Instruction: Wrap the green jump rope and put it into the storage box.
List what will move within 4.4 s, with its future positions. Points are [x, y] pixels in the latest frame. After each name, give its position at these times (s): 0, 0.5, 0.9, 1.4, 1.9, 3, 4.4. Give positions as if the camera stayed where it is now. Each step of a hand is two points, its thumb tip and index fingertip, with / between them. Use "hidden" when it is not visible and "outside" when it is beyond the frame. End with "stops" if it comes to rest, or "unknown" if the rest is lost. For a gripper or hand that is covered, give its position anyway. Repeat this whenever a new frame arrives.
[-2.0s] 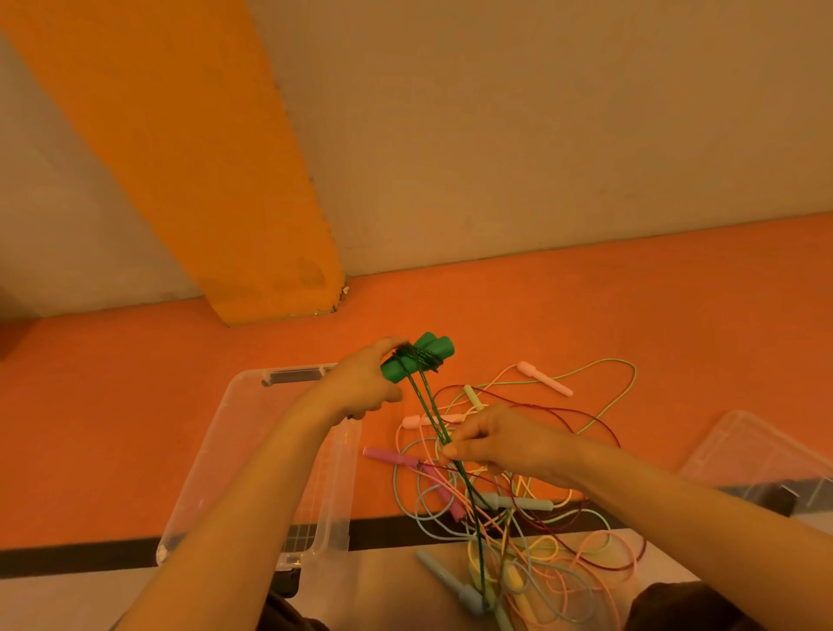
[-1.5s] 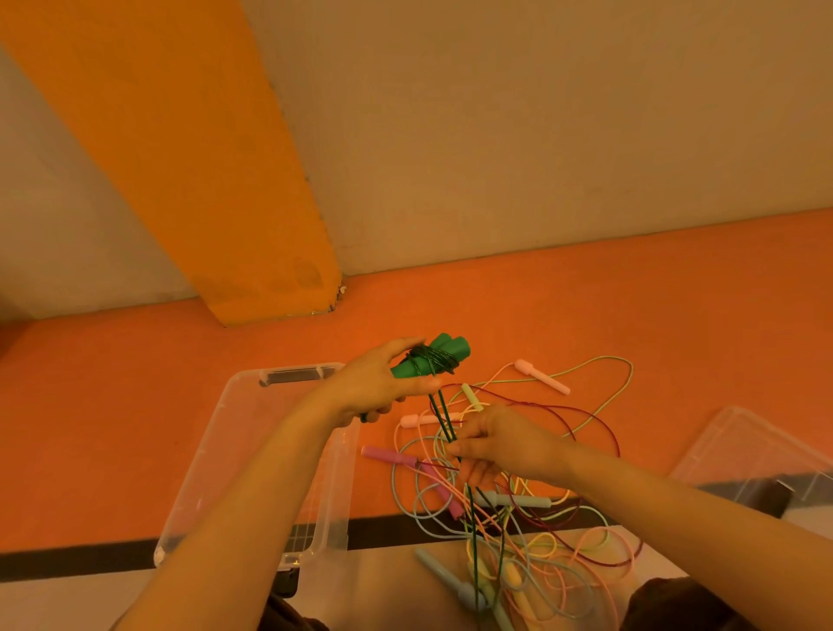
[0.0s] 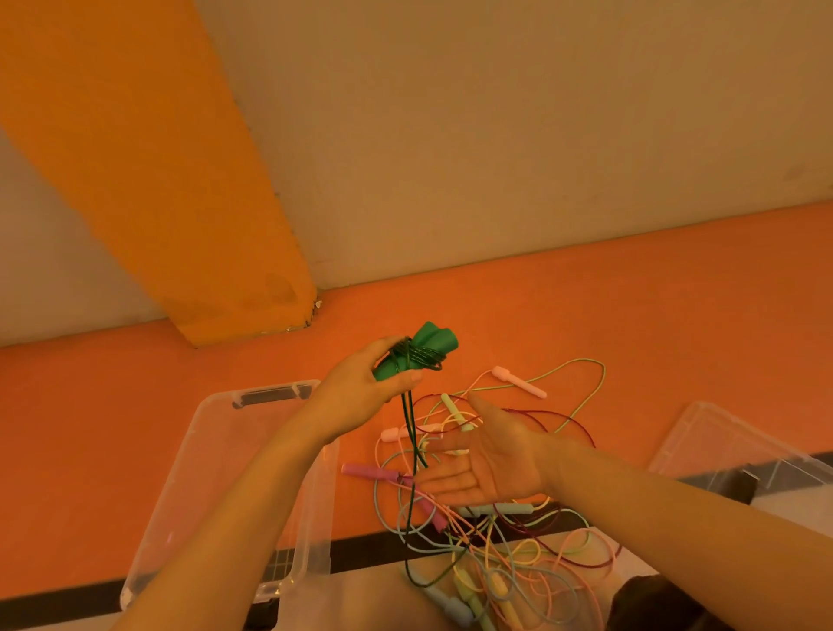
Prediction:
green jump rope: [411, 356] [425, 365] [432, 372] [454, 422] [488, 482] [475, 497] [406, 409]
left hand: [422, 368]/[412, 330] [432, 379]/[428, 338] [438, 389]/[439, 346] [452, 441]/[464, 392] [483, 493]/[502, 447] [483, 510]/[454, 498] [410, 420]/[381, 408]
right hand: [442, 427]/[432, 423] [481, 373]/[430, 411] [517, 342]/[460, 370] [509, 333]/[459, 372] [468, 399]/[482, 359] [445, 387]/[449, 394] [462, 363]/[457, 361]

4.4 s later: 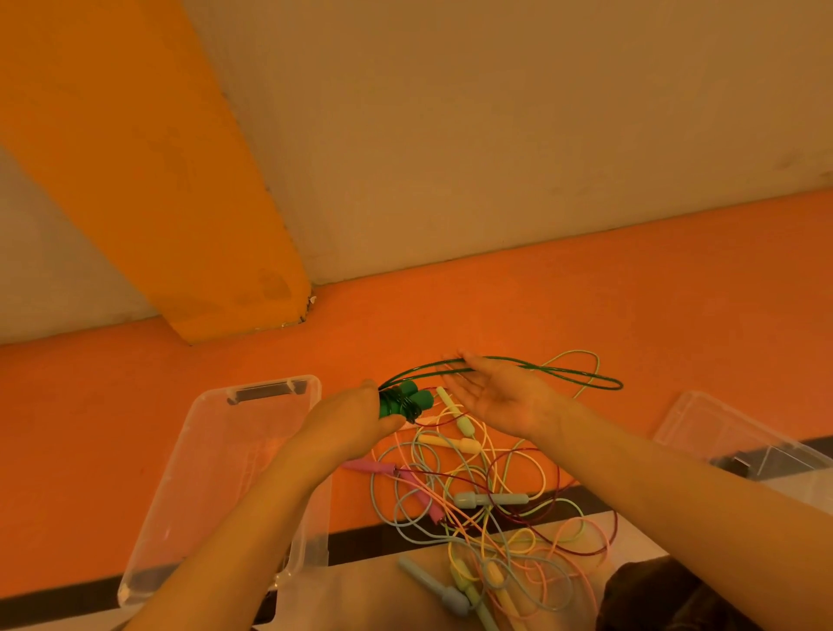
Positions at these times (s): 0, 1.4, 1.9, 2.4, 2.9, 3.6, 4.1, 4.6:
green jump rope: [400, 402] [415, 404] [406, 399] [385, 368] [382, 364] [391, 364] [388, 356] [395, 354]
left hand: [403, 413]/[375, 402] [416, 419]/[392, 390] [416, 411]/[388, 392] [394, 377]/[368, 380] [396, 374]/[378, 369] [400, 362]/[381, 366] [392, 359]/[378, 360] [400, 361]/[379, 358]
right hand: [455, 356]/[450, 353] [437, 425]/[437, 386] [424, 390]/[426, 409] [422, 400]/[418, 416] [429, 418]/[433, 443] [417, 454]/[425, 476] [422, 442]/[431, 459] [419, 418]/[397, 453]

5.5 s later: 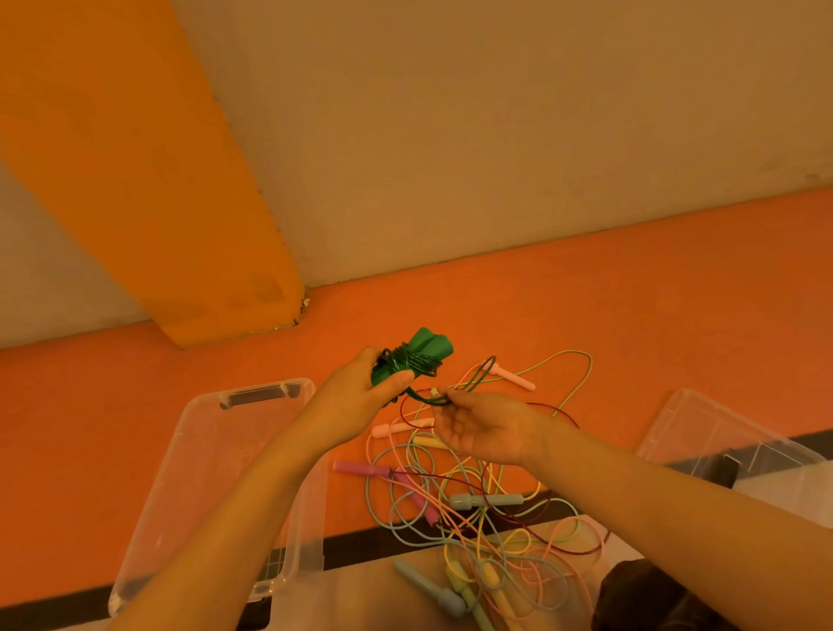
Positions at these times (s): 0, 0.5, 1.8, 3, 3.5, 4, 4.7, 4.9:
green jump rope: [407, 360] [404, 364] [461, 451] [425, 435] [408, 429] [398, 420] [410, 432] [406, 428]
left hand: [411, 369]/[395, 363] [408, 373]/[391, 367] [451, 459]/[462, 439] [424, 437]/[421, 413] [412, 418]/[411, 403] [413, 421]/[399, 411] [418, 435]/[406, 423] [417, 433]/[404, 421]
right hand: [441, 394]/[435, 396] [450, 388]/[450, 385] [470, 378]/[470, 379] [424, 375]/[422, 365] [430, 403]/[399, 389] [414, 377]/[411, 411] [396, 405]/[411, 434] [398, 414]/[414, 432]

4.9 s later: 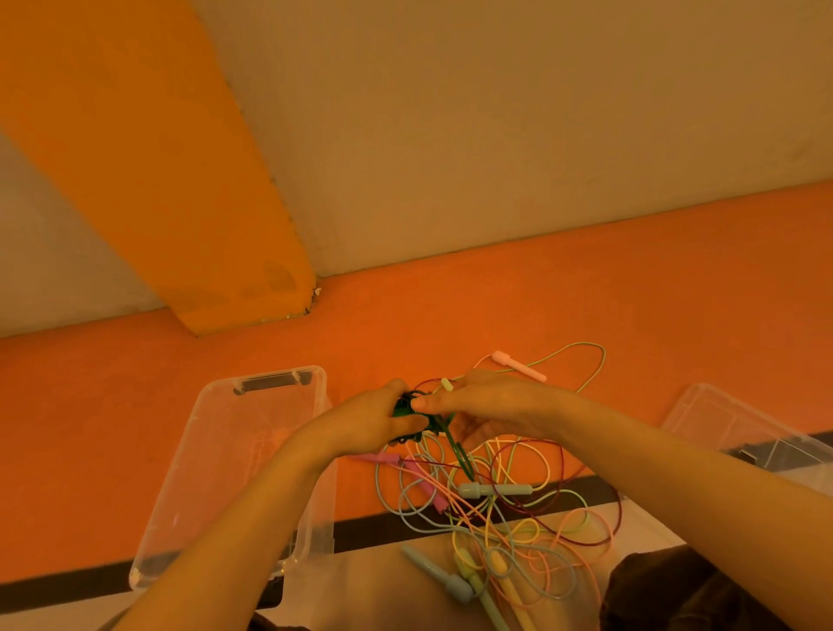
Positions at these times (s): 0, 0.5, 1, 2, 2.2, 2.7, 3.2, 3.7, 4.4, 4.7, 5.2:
green jump rope: [416, 415] [412, 396] [408, 391] [413, 398] [411, 395] [409, 374] [409, 361] [411, 365] [409, 360] stops
left hand: [427, 420]/[414, 408] [417, 400]/[404, 387] [408, 391]/[394, 382] [420, 385]/[424, 396] [418, 385]/[424, 394] [398, 383]/[417, 374] [406, 372]/[421, 366] [409, 382]/[421, 373] [409, 381]/[419, 372] [411, 381]/[420, 374] [414, 380]/[427, 370]
right hand: [409, 401]/[424, 419] [422, 409]/[428, 424] [428, 412]/[423, 428] [437, 410]/[444, 415] [436, 407]/[438, 410] [434, 384]/[426, 385] [423, 391]/[425, 375] [420, 394]/[417, 408] [413, 390]/[407, 391] stops

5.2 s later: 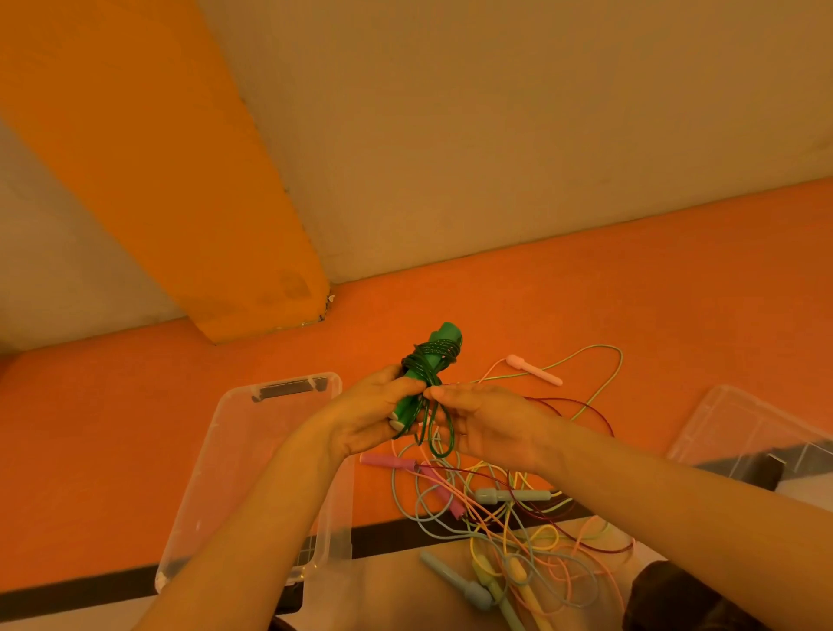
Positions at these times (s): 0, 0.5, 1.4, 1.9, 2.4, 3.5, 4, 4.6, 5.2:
green jump rope: [426, 364] [427, 362] [429, 370] [434, 375] [438, 380] [430, 387] [431, 392] [440, 379] [440, 375]
left hand: [429, 386]/[442, 376] [428, 399]/[435, 372] [428, 400]/[434, 380] [431, 412]/[434, 379] [436, 419]/[439, 386] [432, 409]/[429, 405] [436, 413]/[430, 395] [433, 414]/[426, 388] [435, 413]/[428, 387]
right hand: [424, 395]/[420, 396] [427, 398]/[427, 399] [432, 399]/[444, 399] [437, 416]/[449, 414] [444, 420]/[455, 410] [447, 431]/[467, 429] [450, 436]/[464, 439] [439, 428]/[452, 432] [439, 429]/[453, 437]

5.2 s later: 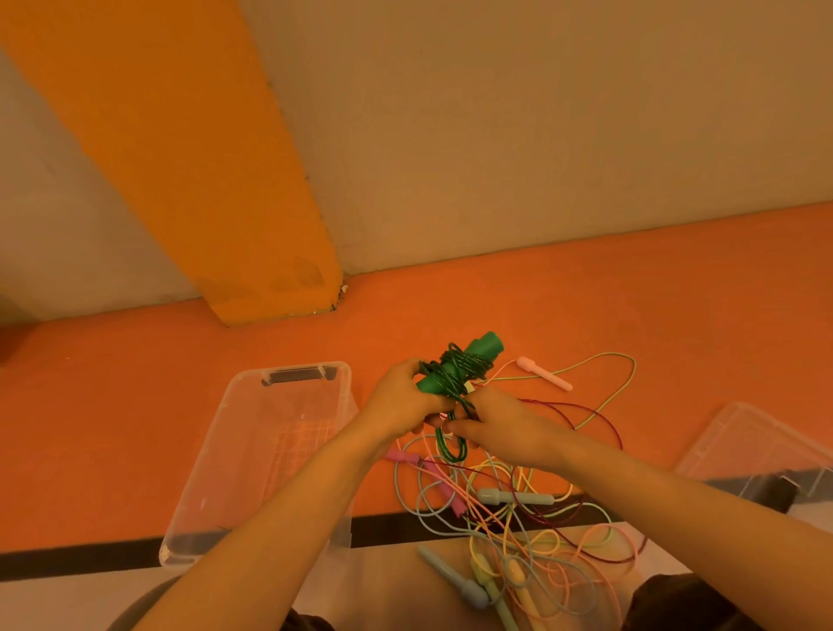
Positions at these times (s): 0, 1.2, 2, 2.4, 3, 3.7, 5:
green jump rope: [454, 371] [452, 370] [439, 360] [443, 362] [442, 363] [441, 356] [436, 350]
left hand: [446, 408]/[441, 382] [440, 407]/[440, 375] [433, 395]/[429, 364] [434, 399]/[433, 366] [435, 399]/[433, 369] [436, 394]/[436, 365] [442, 374]/[428, 358]
right hand: [449, 425]/[464, 433] [473, 409]/[495, 412] [448, 400]/[447, 406] [445, 403]/[443, 409] [435, 411]/[433, 411] [434, 407]/[434, 409] [456, 384]/[461, 373]

